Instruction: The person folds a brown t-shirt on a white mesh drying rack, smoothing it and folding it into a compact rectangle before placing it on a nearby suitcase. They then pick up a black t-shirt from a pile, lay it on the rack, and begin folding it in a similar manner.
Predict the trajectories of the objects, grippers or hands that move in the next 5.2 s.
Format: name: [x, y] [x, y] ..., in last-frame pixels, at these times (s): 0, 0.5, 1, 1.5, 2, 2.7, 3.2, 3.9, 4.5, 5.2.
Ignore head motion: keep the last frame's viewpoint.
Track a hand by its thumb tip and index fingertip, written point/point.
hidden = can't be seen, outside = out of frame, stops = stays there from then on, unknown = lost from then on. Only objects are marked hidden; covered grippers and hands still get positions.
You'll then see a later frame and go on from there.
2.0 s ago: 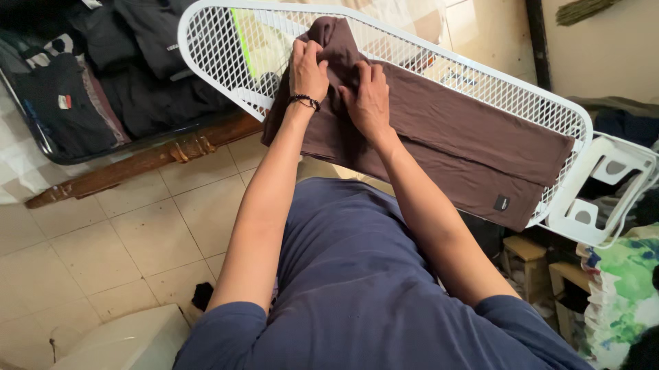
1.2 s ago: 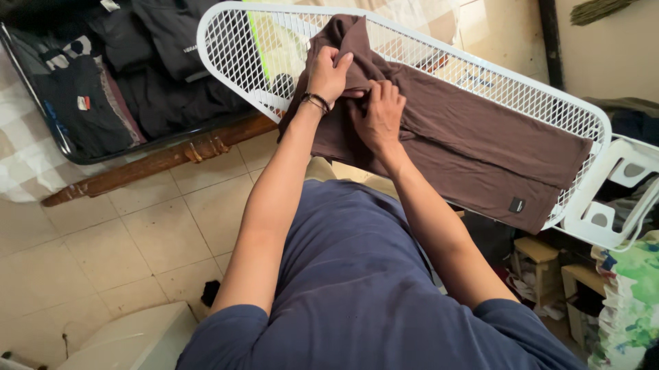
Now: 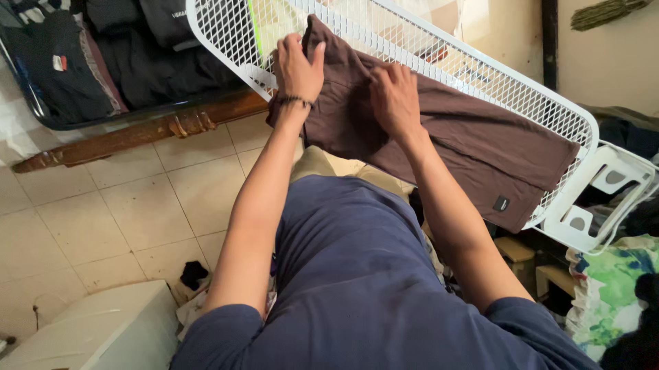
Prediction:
brown t-shirt: [427, 125] [434, 119] [434, 125] [439, 128] [411, 138] [439, 148] [439, 150] [426, 137] [399, 134] [398, 122]
left hand: [321, 43]/[300, 36] [323, 13]/[310, 17] [301, 34]/[294, 37] [307, 48]/[295, 39] [363, 110]/[367, 75] [403, 160]/[401, 145] [431, 151]/[456, 121] [436, 157]/[442, 151] [455, 154]/[473, 117] [474, 123]/[488, 85]
right hand: [373, 88]/[373, 77] [387, 48]/[396, 52] [392, 72]/[403, 58] [405, 74]/[417, 57] [406, 138]/[423, 111] [448, 174]/[448, 160] [465, 156]/[480, 131] [477, 174]/[482, 169] [502, 155]/[535, 142] [500, 168]/[535, 158]

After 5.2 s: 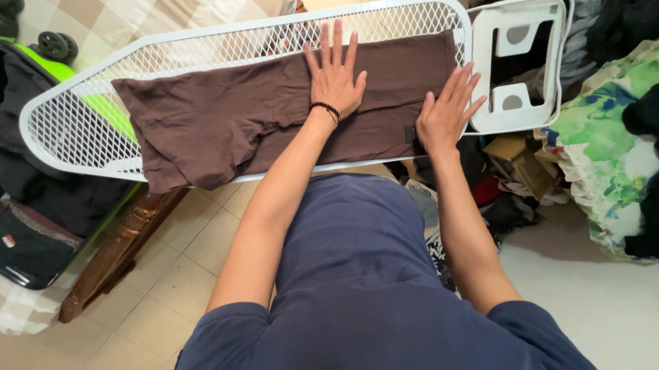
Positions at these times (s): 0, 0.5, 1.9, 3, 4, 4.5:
brown t-shirt: [293, 109] [301, 105] [303, 109] [288, 134] [310, 129] [303, 124]
left hand: [365, 71]/[352, 26] [393, 104]/[396, 96] [404, 65]/[441, 40] [288, 152]/[295, 135] [274, 160]/[269, 129] [267, 162]/[270, 138]
right hand: [425, 96]/[455, 68] [465, 92]/[474, 85] [446, 88]/[456, 81] [360, 127]/[355, 114] [319, 145]/[312, 122] [324, 138]/[312, 127]

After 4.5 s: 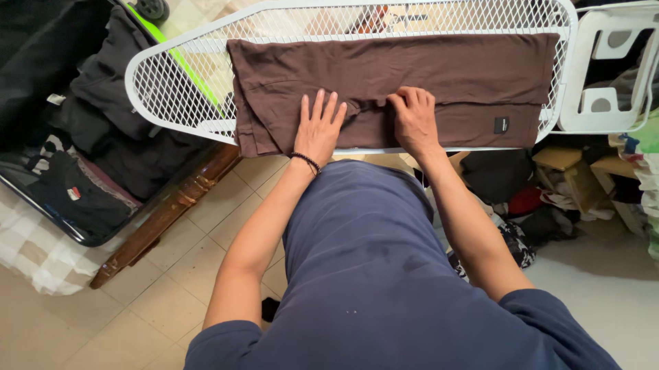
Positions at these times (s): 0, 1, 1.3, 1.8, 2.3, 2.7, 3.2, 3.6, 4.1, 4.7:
brown t-shirt: [381, 92] [398, 86] [404, 83] [411, 95] [412, 94] [408, 97] [433, 90] [443, 82] [445, 76] [449, 76]
left hand: [333, 125]/[343, 101] [278, 87]/[260, 88] [270, 79]/[259, 84] [298, 117]/[287, 123] [310, 149]/[309, 137] [306, 125]/[303, 121] [324, 85]/[315, 80] [314, 44]/[305, 39] [356, 49]/[364, 12] [323, 44]/[298, 35]
right hand: [399, 111]/[390, 97] [347, 120]/[337, 108] [356, 125]/[340, 111] [349, 135]/[342, 128] [352, 134]/[344, 124] [350, 149]/[346, 116] [385, 70]/[383, 58] [389, 53]/[393, 36] [383, 58]/[395, 26] [395, 41]/[405, 28]

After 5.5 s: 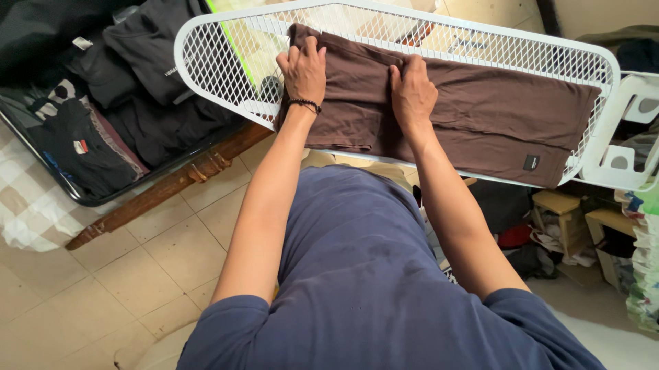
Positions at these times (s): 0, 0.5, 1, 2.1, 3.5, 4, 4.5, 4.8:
brown t-shirt: [441, 107] [434, 114] [417, 120] [411, 110] [393, 102] [383, 96] [373, 81] [367, 79]
left hand: [326, 49]/[314, 43] [316, 54]/[307, 47] [290, 117]/[281, 118] [340, 111]/[335, 71] [456, 124]/[477, 94] [468, 117]/[495, 89] [492, 58]/[509, 47] [492, 57]/[501, 56]
right hand: [393, 68]/[408, 63] [389, 93]/[407, 74] [388, 124]/[398, 108] [363, 111]/[369, 78] [461, 132]/[488, 107] [455, 147]/[482, 122] [488, 128]/[510, 113] [494, 126]/[512, 118]

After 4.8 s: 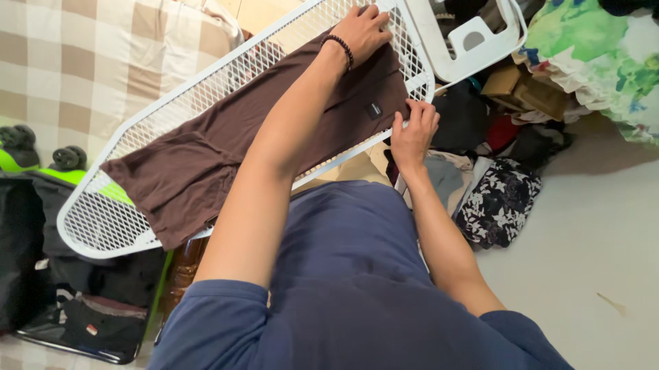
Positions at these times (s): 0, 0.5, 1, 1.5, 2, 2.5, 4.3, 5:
brown t-shirt: [257, 132] [263, 127] [248, 140] [253, 143] [250, 146] [247, 140] [299, 136] [243, 162]
left hand: [372, 41]/[383, 34] [365, 49]/[379, 37] [344, 56]/[354, 50] [293, 94]/[292, 91] [270, 108]/[269, 73] [312, 155]/[293, 125] [320, 35]/[319, 31] [199, 131]/[206, 125]
right hand: [397, 115]/[408, 101] [396, 111]/[404, 107] [372, 136]/[376, 131] [319, 177]/[320, 167] [308, 179]/[302, 160] [315, 110]/[308, 76] [385, 124]/[390, 109] [279, 210]/[267, 211]

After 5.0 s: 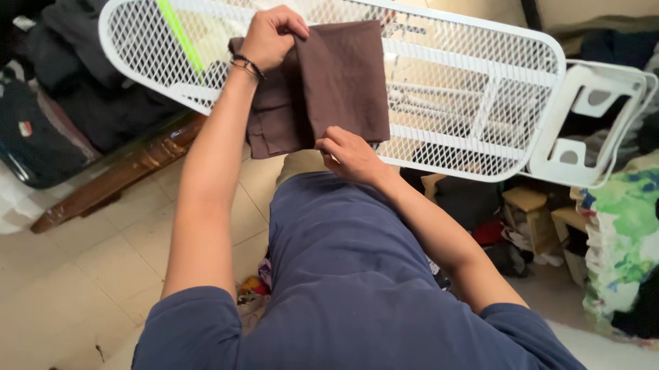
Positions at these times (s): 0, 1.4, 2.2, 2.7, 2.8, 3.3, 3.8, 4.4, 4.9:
brown t-shirt: [319, 88] [316, 79] [305, 72] [317, 84] [319, 82] [324, 73] [321, 35] [330, 39] [331, 41]
left hand: [290, 36]/[303, 34] [342, 128]/[331, 97] [305, 105]/[311, 68] [276, 143]/[292, 107] [276, 149]/[292, 106] [284, 133]/[295, 108] [279, 51]/[266, 34] [290, 52]/[279, 53] [283, 56]/[276, 45]
right hand: [326, 153]/[318, 146] [376, 113]/[376, 94] [351, 115]/[353, 82] [388, 113]/[359, 88] [391, 107]/[356, 82] [381, 103]/[369, 89] [361, 52]/[368, 32] [364, 32]/[382, 23] [382, 27]/[390, 1]

